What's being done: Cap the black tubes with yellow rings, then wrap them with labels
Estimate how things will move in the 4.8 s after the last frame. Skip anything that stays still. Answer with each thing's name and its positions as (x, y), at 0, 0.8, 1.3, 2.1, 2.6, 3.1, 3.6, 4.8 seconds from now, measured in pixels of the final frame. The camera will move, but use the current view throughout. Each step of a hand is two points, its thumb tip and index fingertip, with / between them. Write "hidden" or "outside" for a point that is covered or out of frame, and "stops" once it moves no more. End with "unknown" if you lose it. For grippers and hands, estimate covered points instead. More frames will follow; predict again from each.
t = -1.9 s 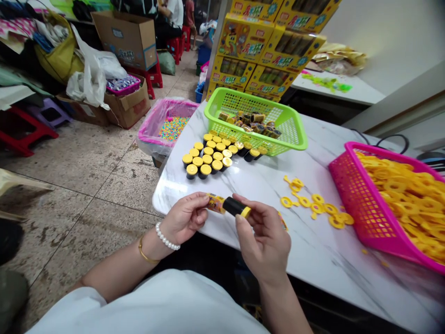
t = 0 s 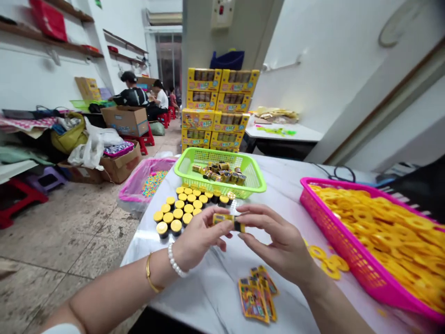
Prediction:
black tube with yellow cap: (235, 224) (221, 228) (223, 231) (225, 234) (223, 234) (227, 236) hidden (229, 179)
printed yellow label sleeve: (223, 221) (218, 221) (222, 225) (221, 228) (220, 228) (220, 230) hidden hidden
left hand: (238, 222)/(230, 216) (227, 220)/(219, 220) (225, 218)/(223, 228) (220, 211)/(219, 229) (222, 215)/(222, 236) (221, 214)/(217, 244) (230, 231)/(228, 240) (219, 219)/(215, 226)
right hand: (242, 232)/(237, 225) (225, 225)/(227, 222) (232, 227)/(236, 228) (226, 233)/(223, 222) (224, 233)/(223, 228) (223, 241)/(221, 237) (246, 240)/(245, 239) (221, 239)/(217, 236)

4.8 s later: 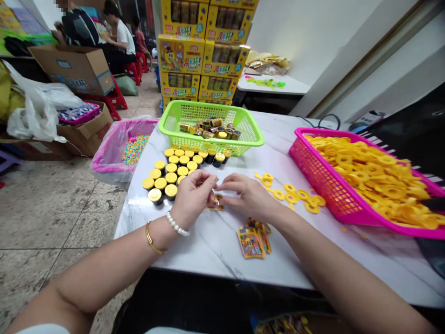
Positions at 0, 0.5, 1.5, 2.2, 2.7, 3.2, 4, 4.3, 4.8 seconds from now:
black tube with yellow cap: (225, 156) (225, 156) (225, 156) (225, 156) (225, 156) (229, 155) (235, 168) (231, 172) (238, 177)
printed yellow label sleeve: (216, 202) (215, 202) (234, 185) (233, 186) (228, 186) (234, 196) (217, 173) (215, 175) (224, 176)
left hand: (222, 174)/(216, 183) (222, 179)/(215, 178) (228, 179)/(222, 186) (226, 182)/(223, 187) (230, 184)/(222, 191) (235, 190)/(229, 196) (218, 170)/(211, 173) (216, 170)/(208, 174) (227, 173)/(217, 164)
right hand: (220, 196)/(215, 193) (219, 199)/(220, 200) (236, 181)/(238, 194) (236, 184)/(240, 197) (228, 190)/(232, 198) (228, 159)/(227, 156) (239, 167)/(234, 162) (235, 174)/(235, 165) (246, 183)/(240, 166)

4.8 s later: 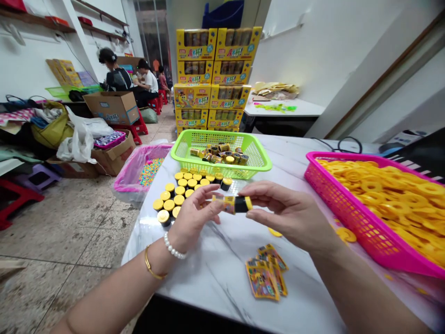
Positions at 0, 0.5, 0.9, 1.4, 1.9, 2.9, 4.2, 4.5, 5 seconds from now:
black tube with yellow cap: (239, 204) (224, 207) (219, 200) (232, 213) (223, 211) (222, 205) (227, 208) stops
printed yellow label sleeve: (225, 203) (218, 205) (214, 198) (229, 211) (222, 210) (221, 205) (224, 208) stops
left hand: (226, 201)/(220, 190) (228, 200)/(224, 197) (228, 201)/(221, 201) (226, 200)/(223, 210) (220, 193)/(226, 217) (217, 191)/(211, 202) (231, 207)/(227, 201) (231, 208)/(230, 205) (227, 203)/(227, 210)
right hand: (245, 212)/(240, 194) (230, 211)/(225, 206) (222, 207)/(224, 201) (236, 216)/(236, 206) (229, 214)/(229, 208) (224, 213)/(227, 201) (234, 213)/(232, 207) (238, 215)/(237, 209) (232, 214)/(230, 207)

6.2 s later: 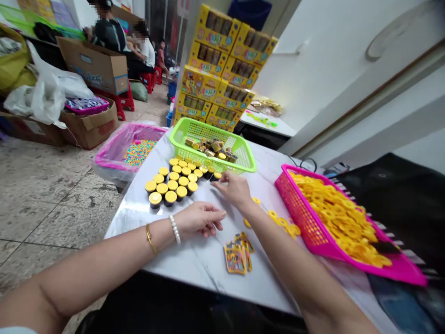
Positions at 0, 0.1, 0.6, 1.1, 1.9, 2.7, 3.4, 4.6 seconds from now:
black tube with yellow cap: (216, 176) (215, 178) (219, 189) (219, 189) (219, 189) (219, 189) (219, 189) (250, 183)
printed yellow label sleeve: hidden hidden (234, 256) (236, 223) (232, 211) (228, 206) (224, 202) (223, 191)
thin pointed pick: (214, 225) (215, 227) (218, 237) hidden hidden hidden hidden hidden
left hand: (235, 213)/(222, 219) (231, 214)/(221, 219) (228, 216)/(224, 220) (237, 229)/(228, 226) (230, 200)/(224, 209) (223, 198)/(220, 203) (224, 195)/(210, 191) (222, 188)/(214, 194)
right hand: (214, 182)/(222, 185) (216, 181)/(222, 184) (233, 256)/(230, 254) (237, 223)/(236, 211) (235, 202)/(235, 220) (233, 200)/(239, 219) (229, 196)/(232, 213) (253, 185)/(248, 178)

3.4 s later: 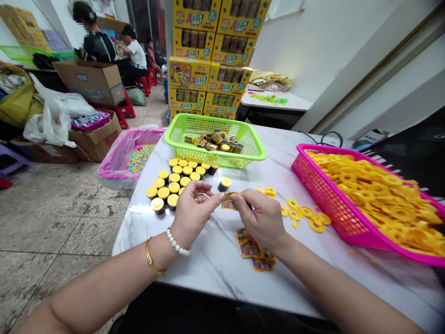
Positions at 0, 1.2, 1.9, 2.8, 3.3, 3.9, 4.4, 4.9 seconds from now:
black tube with yellow cap: (225, 185) (256, 176) (245, 191) (234, 200) (233, 203) (229, 197) (237, 205) (229, 209)
printed yellow label sleeve: (229, 201) (226, 190) (225, 191) (224, 198) (226, 201) (224, 196) (233, 203) (225, 207)
left hand: (226, 194)/(213, 190) (224, 187)/(217, 193) (226, 188)/(215, 192) (241, 203)/(232, 198) (237, 198)/(230, 200) (232, 195)/(225, 194) (233, 193)/(227, 206) (230, 188)/(226, 207)
right hand: (233, 194)/(241, 212) (260, 177)/(254, 170) (242, 189)/(249, 187) (237, 203)/(236, 194) (239, 208)/(238, 199) (230, 204)/(233, 195) (241, 208)/(243, 203) (234, 212)/(230, 202)

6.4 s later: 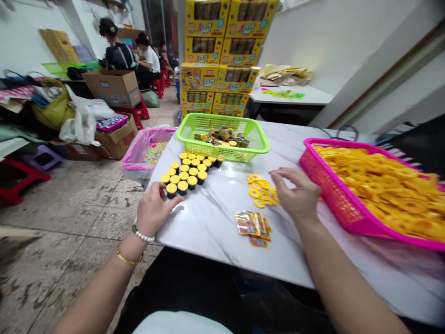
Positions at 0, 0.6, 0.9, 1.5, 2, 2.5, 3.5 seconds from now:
black tube with yellow cap: (163, 193) (214, 199) (223, 195) stops
printed yellow label sleeve: hidden hidden hidden (244, 225) (213, 213) stops
printed yellow label sleeve: hidden hidden hidden hidden hidden (196, 218) (196, 229)
left hand: (178, 198)/(164, 191) (221, 209)/(215, 197) (229, 205)/(222, 193) (227, 198)/(223, 183) (207, 211)/(206, 215) (193, 210)/(191, 207) (185, 221)/(186, 226)
right hand: (273, 175)/(270, 176) (260, 202)/(259, 203) (257, 204)/(258, 203) (242, 215)/(242, 220) (220, 210)/(225, 197) (209, 213)/(214, 226) (205, 223)/(210, 246)

